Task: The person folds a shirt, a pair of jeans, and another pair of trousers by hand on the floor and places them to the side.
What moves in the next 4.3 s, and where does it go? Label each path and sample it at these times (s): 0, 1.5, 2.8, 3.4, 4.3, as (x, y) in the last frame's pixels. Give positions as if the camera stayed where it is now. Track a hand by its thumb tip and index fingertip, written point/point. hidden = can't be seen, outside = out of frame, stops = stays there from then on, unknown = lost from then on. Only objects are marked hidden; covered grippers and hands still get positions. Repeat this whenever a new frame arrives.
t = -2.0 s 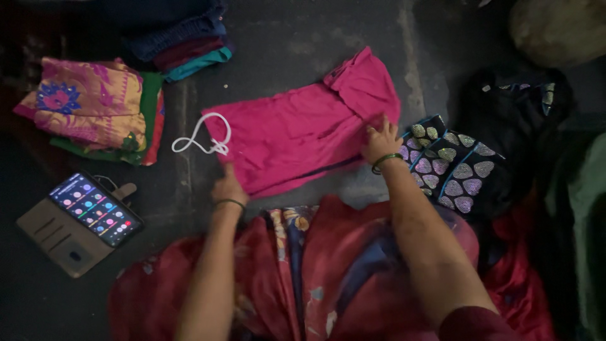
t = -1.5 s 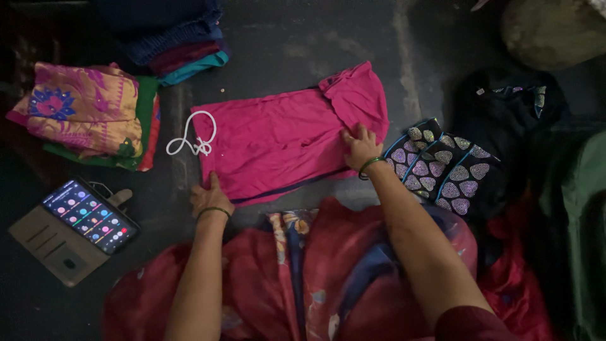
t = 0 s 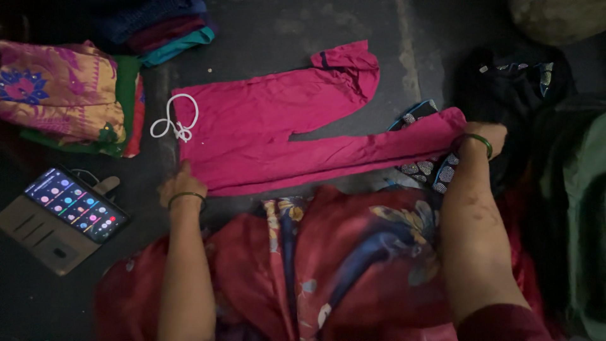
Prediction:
pink trousers with white drawstring: (275, 123) (283, 130) (293, 132) (293, 133) (281, 112)
left hand: (198, 184)/(185, 158) (246, 168)/(218, 145) (281, 152)/(251, 105) (281, 154)/(249, 105) (194, 99)/(184, 88)
right hand: (473, 122)/(485, 127) (384, 83)/(408, 65) (344, 101)/(350, 78) (370, 89)/(372, 84) (438, 75)/(452, 60)

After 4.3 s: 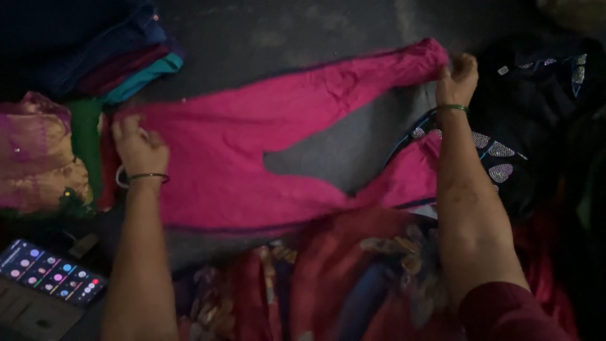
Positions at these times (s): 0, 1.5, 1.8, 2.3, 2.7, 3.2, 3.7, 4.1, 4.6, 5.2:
pink trousers with white drawstring: (260, 137) (255, 152) (262, 165) (263, 172) (266, 169) (274, 144) (269, 153) (278, 160) stops
left hand: (157, 136)/(144, 125) (129, 223)/(140, 216) (162, 233)/(156, 239) (166, 225)/(144, 222) (216, 255)/(219, 249) (161, 191)/(162, 189) (153, 202)/(126, 186) (158, 207)/(142, 199) (156, 207)/(143, 201) (143, 191)/(120, 181)
right hand: (444, 68)/(461, 49) (538, 143)/(535, 127) (559, 134)/(549, 122) (565, 127)/(561, 117) (582, 138)/(576, 128) outside (359, 126)/(344, 105) (420, 80)/(440, 67) (428, 76)/(432, 75) (427, 78)/(433, 74)

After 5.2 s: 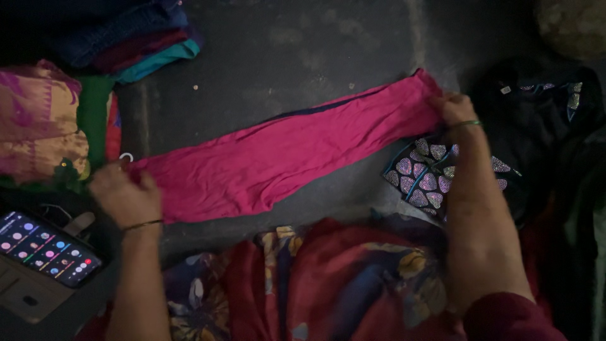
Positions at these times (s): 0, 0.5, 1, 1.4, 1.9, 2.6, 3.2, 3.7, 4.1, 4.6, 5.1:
pink trousers with white drawstring: (284, 156) (299, 154) (303, 154) (311, 151) (303, 153) (305, 152) (302, 152) (308, 152) (295, 156) (310, 151) (290, 156)
left hand: (146, 176)/(124, 163) (247, 151)/(245, 140) (294, 138)/(292, 125) (308, 132)/(300, 116) (294, 126)/(290, 123) (293, 118)/(292, 116) (288, 110)/(289, 111) (308, 104)/(300, 120) (347, 136)/(344, 124) (301, 126)/(300, 124) (403, 188)/(402, 182)
right hand: (432, 99)/(437, 96) (455, 116)/(463, 113) (451, 126)/(458, 122) (446, 127)/(452, 124) (445, 127)/(452, 124) (445, 127)/(452, 125) (445, 129)/(452, 126) (446, 127)/(455, 123) (442, 128)/(451, 125) stops

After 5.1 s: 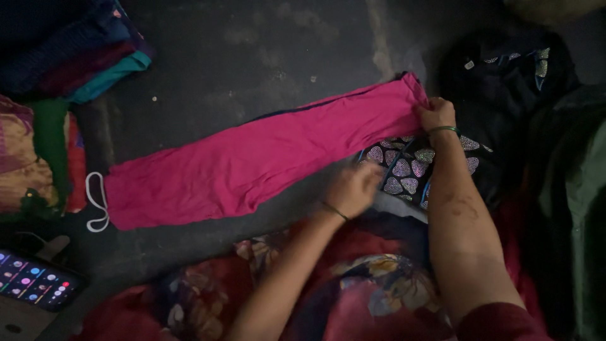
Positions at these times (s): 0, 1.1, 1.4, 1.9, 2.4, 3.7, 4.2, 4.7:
pink trousers with white drawstring: (268, 156) (236, 156) (235, 161) (228, 171) (229, 169) (225, 175) stops
left hand: (375, 179)/(376, 172) (251, 161)/(234, 148) (259, 169)/(222, 143) (242, 170)/(240, 160) outside (128, 212)/(113, 203) (105, 222)/(101, 224) (115, 211)/(105, 199)
right hand: (417, 108)/(424, 104) (330, 137)/(343, 124) (322, 138)/(340, 130) (321, 152)/(332, 145) (328, 151)/(337, 145) (308, 152)/(314, 110) (303, 179)/(303, 137) (309, 169)/(314, 130)

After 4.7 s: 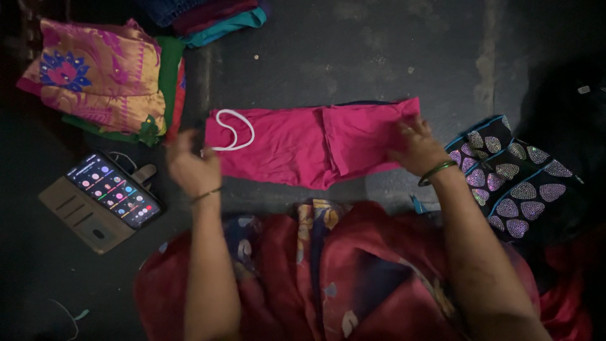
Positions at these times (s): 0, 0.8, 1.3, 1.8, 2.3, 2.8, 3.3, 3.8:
pink trousers with white drawstring: (312, 142) (314, 142) (314, 141) (343, 137) (347, 137) (328, 140) (308, 141) (300, 144)
left hand: (213, 150)/(206, 138) (235, 151)/(232, 131) (229, 149)/(210, 152) (312, 161)/(303, 148) (334, 174)/(324, 143) (304, 130)/(318, 125) (283, 141)/(275, 122) (283, 140)/(262, 131)
right hand: (387, 155)/(399, 120) (393, 151)/(410, 122) (405, 138)/(431, 120) (399, 140)/(427, 129) (402, 142)/(424, 129) (364, 155)/(370, 125) (337, 178)/(327, 148) (327, 186)/(324, 154)

